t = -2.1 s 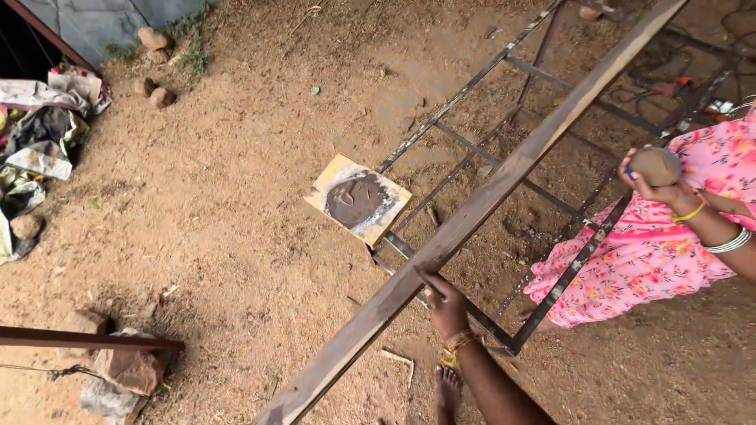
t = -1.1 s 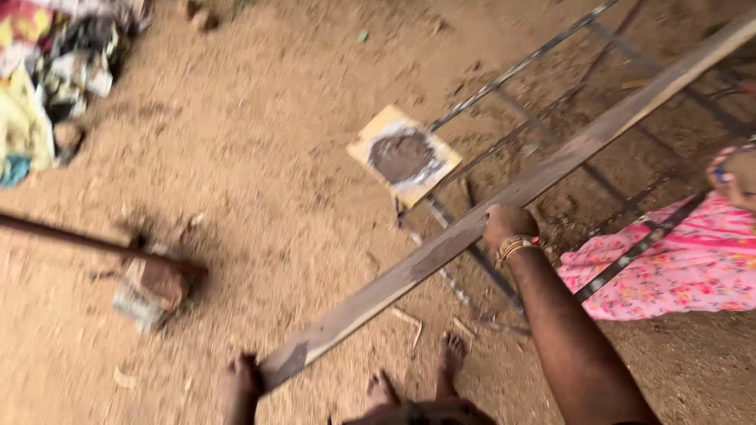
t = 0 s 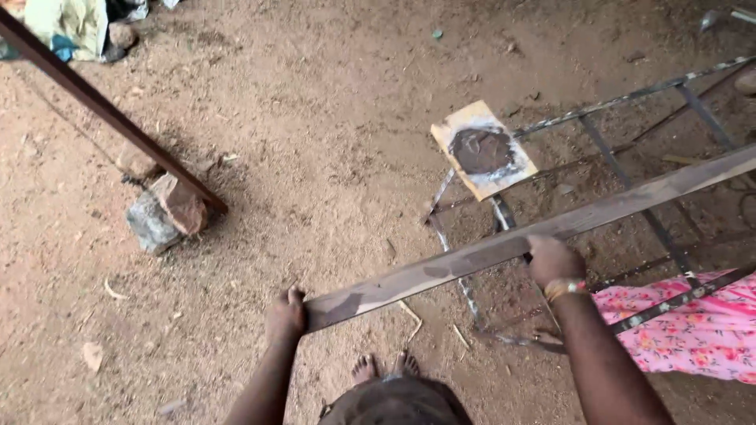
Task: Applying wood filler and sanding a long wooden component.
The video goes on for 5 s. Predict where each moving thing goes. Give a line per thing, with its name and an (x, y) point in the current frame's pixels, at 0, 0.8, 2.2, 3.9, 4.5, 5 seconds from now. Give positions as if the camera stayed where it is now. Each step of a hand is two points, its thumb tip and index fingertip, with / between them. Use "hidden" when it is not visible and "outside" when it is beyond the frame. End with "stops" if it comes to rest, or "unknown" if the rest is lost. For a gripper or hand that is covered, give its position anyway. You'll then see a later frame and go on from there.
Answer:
long wooden plank: (543, 234) (541, 230) (468, 268) (573, 243) (445, 279) (436, 282)
small metal putty scraper: (528, 251) (446, 270) (377, 318) (356, 330) (354, 313) (344, 323)
right hand: (533, 253)/(525, 248) (442, 290)/(434, 282) (387, 323)/(384, 315) (345, 341)/(347, 325) (367, 336)/(349, 320) (344, 344)/(335, 325)

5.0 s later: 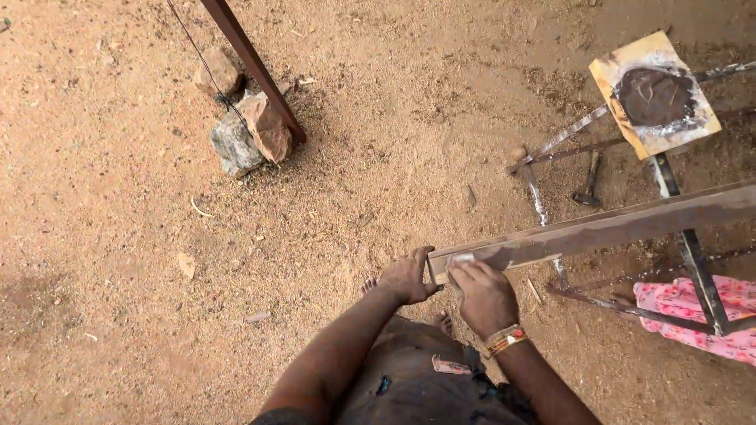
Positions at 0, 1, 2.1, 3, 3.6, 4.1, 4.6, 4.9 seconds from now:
long wooden plank: (594, 231) (617, 236) (625, 231) stops
small metal putty scraper: (461, 263) (500, 243) (494, 243) (454, 286) (435, 313) (448, 266) (459, 311) (465, 326)
left hand: (441, 287)/(426, 243) (439, 285)/(426, 243) (327, 310)/(320, 308) (322, 303)/(319, 301) (326, 291)/(323, 289) (325, 295)/(321, 291) (347, 282)/(344, 280) (394, 251)/(403, 269)
right hand: (459, 284)/(449, 264) (507, 271)/(493, 248) (495, 264)/(479, 254) (460, 289)/(448, 272) (445, 319)/(437, 298) (449, 275)/(449, 283) (458, 310)/(459, 299) (460, 325)/(459, 313)

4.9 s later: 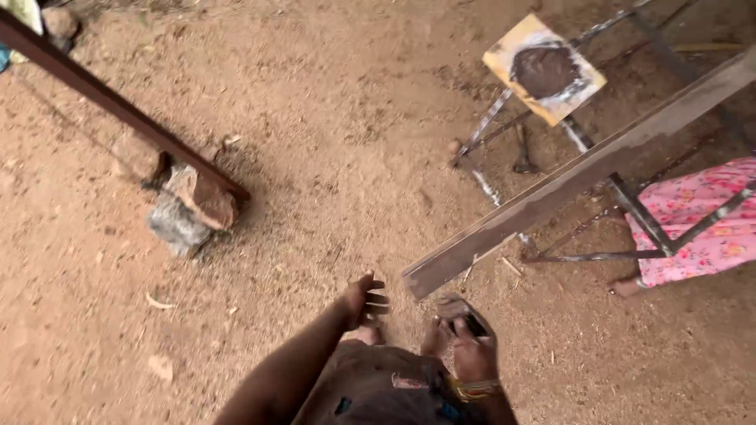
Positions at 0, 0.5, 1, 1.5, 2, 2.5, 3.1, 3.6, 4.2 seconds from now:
long wooden plank: (587, 175) (629, 132) (597, 192) (579, 216) (550, 225) (530, 228) (537, 219) (552, 224) (578, 211)
small metal putty scraper: (461, 315) (508, 341) (543, 324) (531, 315) (453, 291) (444, 292) (435, 298) (464, 277) (429, 306)
left hand: (370, 272)/(385, 285) (394, 258)/(410, 270) (399, 257)/(386, 260) (407, 263)/(401, 262) (410, 264)/(404, 257) (413, 264)/(406, 261) stops
right hand: (456, 317)/(451, 305) (510, 345)/(512, 333) (544, 327)/(540, 320) (530, 317)/(523, 306) (460, 313)/(445, 298) (440, 314)/(434, 298) (437, 311)/(438, 298) (480, 292)/(460, 279) (440, 314)/(429, 303)

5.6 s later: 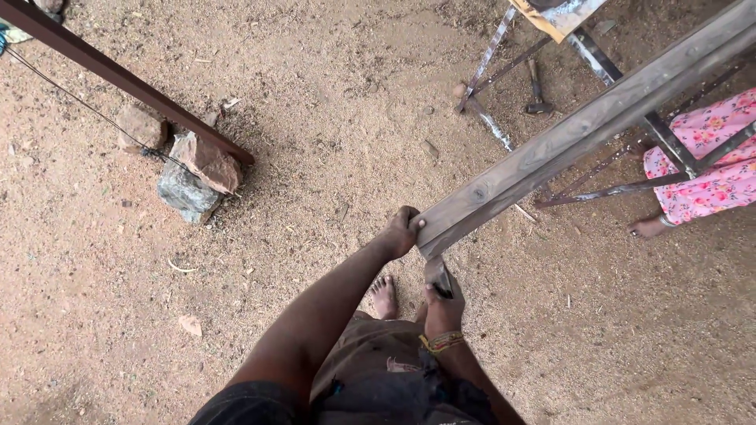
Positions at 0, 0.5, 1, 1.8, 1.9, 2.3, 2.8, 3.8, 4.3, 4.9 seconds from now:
long wooden plank: (588, 128) (594, 118) (571, 140) (567, 139) (567, 133) (573, 135) (575, 143) (590, 129) (586, 124) (594, 134)
small metal putty scraper: (437, 275) (446, 272) (458, 249) (483, 217) (461, 228) (472, 270) (437, 277) (474, 215) (482, 193) (496, 208)
left hand: (425, 217)/(418, 216) (424, 217)/(417, 214) (424, 216)/(418, 213) (421, 216)/(417, 216) (421, 215)/(416, 216) (421, 215)/(416, 216) (416, 218)/(410, 217) (412, 206)/(414, 214) stops
right hand: (431, 281)/(439, 270) (448, 281)/(453, 265) (470, 268)/(451, 258) (488, 227)/(485, 212) (460, 244)/(462, 231) (466, 267)/(463, 255) (431, 282)/(437, 267) (490, 230)/(476, 219) (493, 212)/(473, 205) (513, 219)/(490, 207)

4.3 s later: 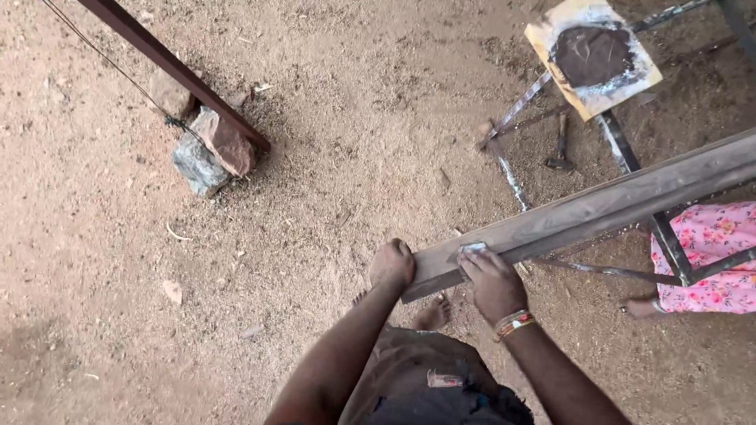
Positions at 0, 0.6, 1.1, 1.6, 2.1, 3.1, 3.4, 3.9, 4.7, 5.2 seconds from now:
long wooden plank: (585, 213) (592, 225) (598, 215) (595, 216) (603, 217) (607, 218) (598, 225) (610, 212) (660, 197) (712, 178)
small metal putty scraper: (472, 253) (483, 269) (502, 251) (483, 271) (436, 272) (435, 280) (506, 254) (430, 276) (463, 296) (562, 284)
left hand: (404, 247)/(403, 251) (405, 246)/(403, 251) (408, 248)/(407, 255) (408, 249)/(406, 253) (407, 247)/(406, 255) (408, 247)/(407, 254) (409, 247)/(407, 256) (404, 246)/(406, 255) (396, 243)/(405, 252) (362, 251)/(369, 258)
right hand: (479, 273)/(462, 261) (496, 284)/(477, 266) (491, 268)/(491, 249) (491, 290)/(475, 272) (449, 279)/(445, 267) (449, 285)/(443, 273) (521, 276)/(501, 260) (444, 277)/(440, 273) (459, 304)/(459, 288) (567, 298)/(562, 276)

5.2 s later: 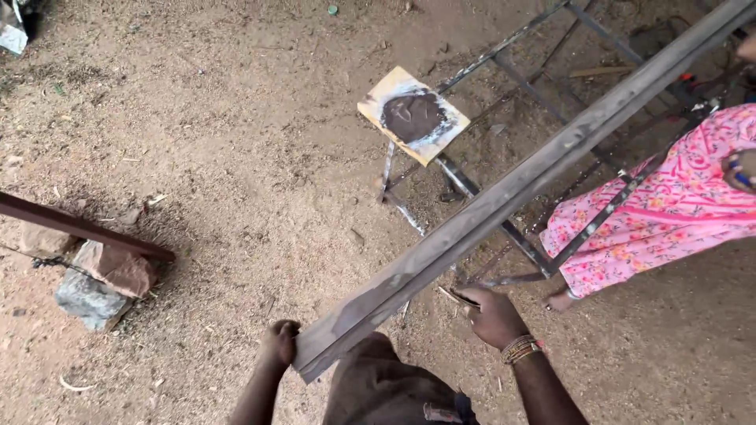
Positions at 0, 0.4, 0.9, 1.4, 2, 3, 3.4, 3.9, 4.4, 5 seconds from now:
long wooden plank: (532, 181) (526, 196) (536, 169) (536, 169) (536, 169) (567, 146) (561, 150) (573, 147) (570, 149) (549, 165)
small metal putty scraper: (461, 297) (483, 223) (431, 118) (528, 174) (598, 193) (588, 128) (548, 164) (604, 138) (561, 146) (533, 179)
left hand: (288, 321)/(298, 325) (323, 317)/(317, 323) (454, 167)/(444, 172) (434, 187)/(426, 183) (542, 252)/(535, 245) (454, 219)/(444, 213) (450, 215)/(437, 213) (453, 218)/(440, 220) (454, 217)/(441, 221) (455, 212)/(439, 215)
right hand: (467, 309)/(460, 290) (481, 228)/(471, 218) (443, 122)/(426, 113) (535, 178)/(521, 177) (604, 193)/(589, 188) (588, 131)/(584, 131) (559, 169)/(555, 173) (612, 140)/(597, 138) (564, 146)/(562, 146) (540, 186)/(524, 187)

